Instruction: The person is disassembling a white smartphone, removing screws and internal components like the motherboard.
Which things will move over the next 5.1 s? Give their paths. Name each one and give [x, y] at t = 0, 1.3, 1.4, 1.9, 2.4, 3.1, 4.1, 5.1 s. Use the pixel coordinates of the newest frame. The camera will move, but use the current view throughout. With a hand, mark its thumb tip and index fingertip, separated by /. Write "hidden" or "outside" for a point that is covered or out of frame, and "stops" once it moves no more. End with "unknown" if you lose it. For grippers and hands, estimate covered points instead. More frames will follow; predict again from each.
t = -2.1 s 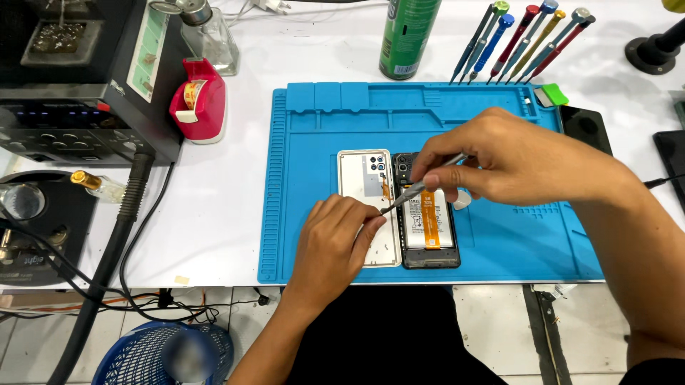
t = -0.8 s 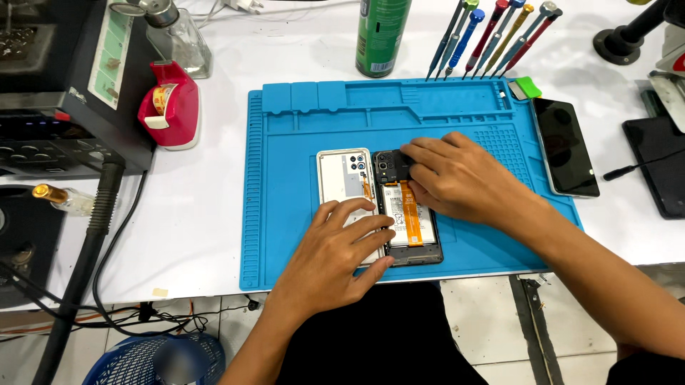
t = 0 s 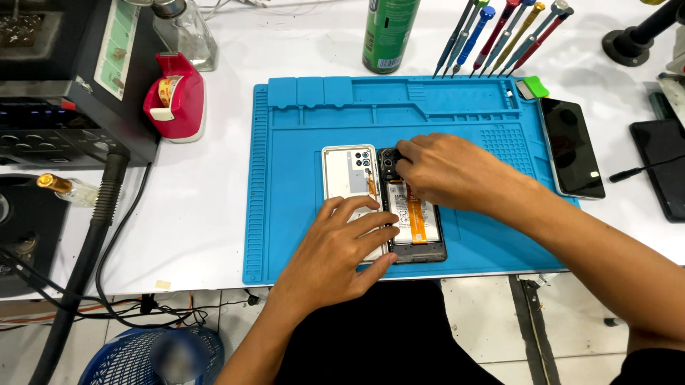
black plastic motherboard cover: [396, 164] [400, 145] [380, 158] [346, 170] [351, 167] stops
left hand: [396, 257]/[396, 231] [395, 255]/[396, 232] [391, 250]/[391, 233] [351, 213]/[357, 224] [348, 211]/[353, 205] [348, 209]/[351, 206] stops
right hand: [413, 178]/[416, 174] [410, 166]/[399, 142] [394, 172]/[379, 147] [360, 183]/[349, 164] [417, 153]/[408, 148] [406, 174]/[401, 174] [413, 176]/[411, 179] [412, 173]/[409, 170]

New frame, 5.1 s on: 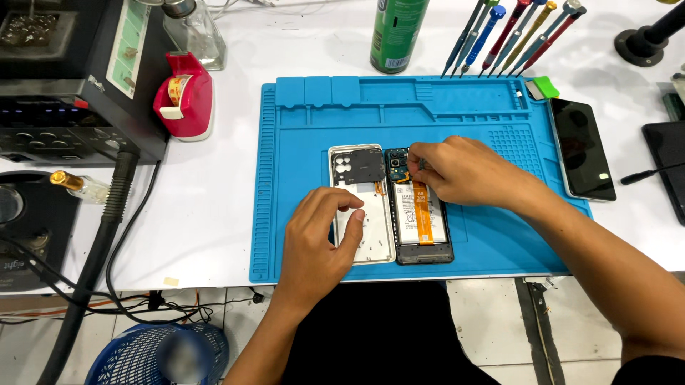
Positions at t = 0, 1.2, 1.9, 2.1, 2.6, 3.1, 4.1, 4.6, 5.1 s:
phone motherboard: [400, 164] [400, 164] [400, 164] [400, 164] [400, 164] [400, 164] [414, 161] [411, 155] [413, 151]
left hand: [358, 209]/[361, 209] [358, 208]/[361, 208] [357, 208]/[361, 209] [358, 209]/[362, 210] [356, 210]/[364, 210] [362, 214]/[369, 211] [400, 256]/[407, 232] [397, 255]/[407, 232] [398, 256]/[410, 226]
right hand: [419, 172]/[416, 169] [442, 168]/[442, 165] [444, 166]/[446, 172] [441, 166]/[446, 171] [450, 151]/[450, 158] [454, 168]/[442, 164] [456, 159]/[437, 152] [433, 157]/[434, 146] [428, 147]/[433, 129]

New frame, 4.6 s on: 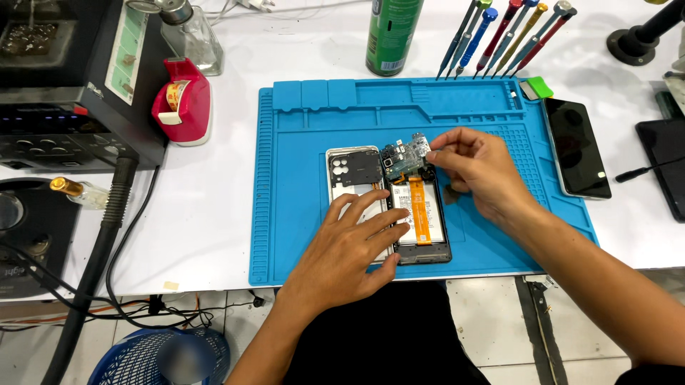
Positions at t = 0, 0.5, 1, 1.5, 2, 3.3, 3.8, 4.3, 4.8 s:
phone motherboard: [407, 156] [408, 152] [387, 134] [371, 147] [366, 173] [368, 174] [366, 174] [369, 165] [370, 160]
left hand: [396, 255]/[405, 233] [397, 257]/[409, 227] [364, 138]/[364, 135] [358, 132]/[352, 140] [356, 168]/[355, 169] [353, 168]/[349, 175] [349, 149]/[344, 154] [273, 137]/[275, 143] [314, 141]/[315, 141]
right hand: [430, 158]/[431, 147] [425, 148]/[430, 131] [400, 127]/[398, 106] [381, 141]/[380, 127] [379, 171]/[379, 158] [383, 176]/[385, 160] [384, 169]/[386, 152] [390, 163]/[391, 144] [390, 159]/[392, 141]

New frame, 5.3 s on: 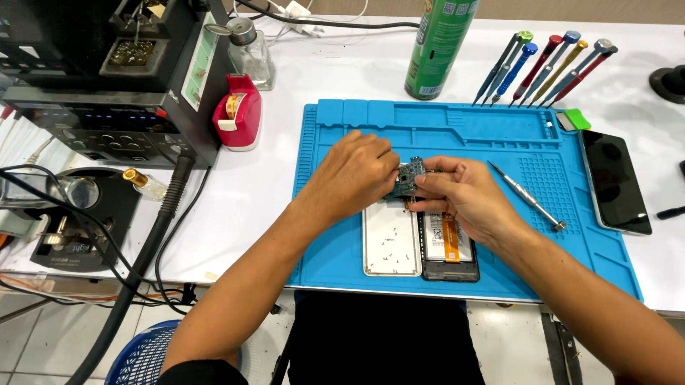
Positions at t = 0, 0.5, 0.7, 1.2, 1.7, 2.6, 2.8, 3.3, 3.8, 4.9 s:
phone motherboard: [405, 179] [403, 179] [404, 177] [403, 177] [405, 175] [412, 173] [418, 179] [419, 187] [414, 191] [414, 178]
left hand: [393, 165]/[386, 170] [392, 165]/[381, 174] [391, 168]/[391, 168] [390, 158]/[383, 167] [333, 163]/[332, 167] [317, 180]/[318, 181] [340, 175]/[340, 173] [397, 184]/[398, 189] [386, 184]/[392, 193] [393, 176]/[396, 171]
right hand: [418, 180]/[414, 167] [418, 181]/[416, 168] [421, 176]/[420, 164] [423, 175]/[421, 165] [426, 173]/[425, 161] [433, 172]/[433, 160] [442, 178]/[440, 166] [431, 193]/[430, 179] [424, 200]/[424, 185] [431, 178]/[431, 168]

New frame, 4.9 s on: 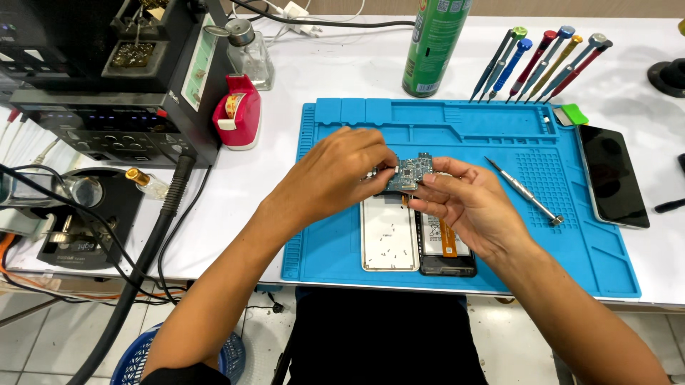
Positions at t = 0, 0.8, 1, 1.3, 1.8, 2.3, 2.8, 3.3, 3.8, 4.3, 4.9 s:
phone motherboard: [408, 174] [409, 178] [409, 179] [406, 181] [414, 172] [416, 176] [424, 168] [419, 173] [417, 174] stops
left hand: [387, 172]/[389, 168] [304, 187]/[308, 188] [307, 187]/[310, 187] [359, 187]/[363, 172] [393, 180]/[399, 167] [396, 177]/[405, 176] [403, 178]/[408, 174] [398, 182]/[402, 184] [393, 185]/[398, 187] [394, 189]/[400, 187] [374, 167]/[373, 167]
right hand: [426, 174]/[426, 164] [432, 182]/[430, 169] [431, 183]/[429, 170] [431, 187]/[429, 172] [433, 183]/[424, 161] [440, 175]/[422, 174] [436, 178]/[432, 163] [428, 184]/[423, 172] [428, 186]/[423, 177] stops

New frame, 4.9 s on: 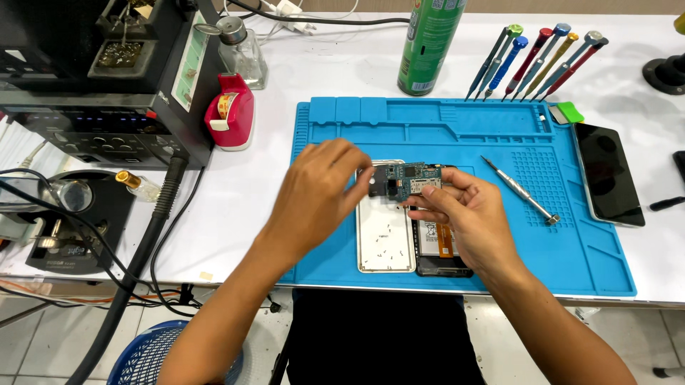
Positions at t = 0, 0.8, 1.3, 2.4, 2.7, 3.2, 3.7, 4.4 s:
black main camera module: [393, 187] [390, 189] hidden hidden hidden hidden hidden [330, 187]
left hand: [370, 169]/[368, 169] [357, 177]/[362, 173] [386, 183]/[392, 185] [383, 187]/[390, 186] [385, 188]/[391, 185] [390, 189]/[391, 188] [388, 188]/[390, 188] [329, 171]/[330, 171]

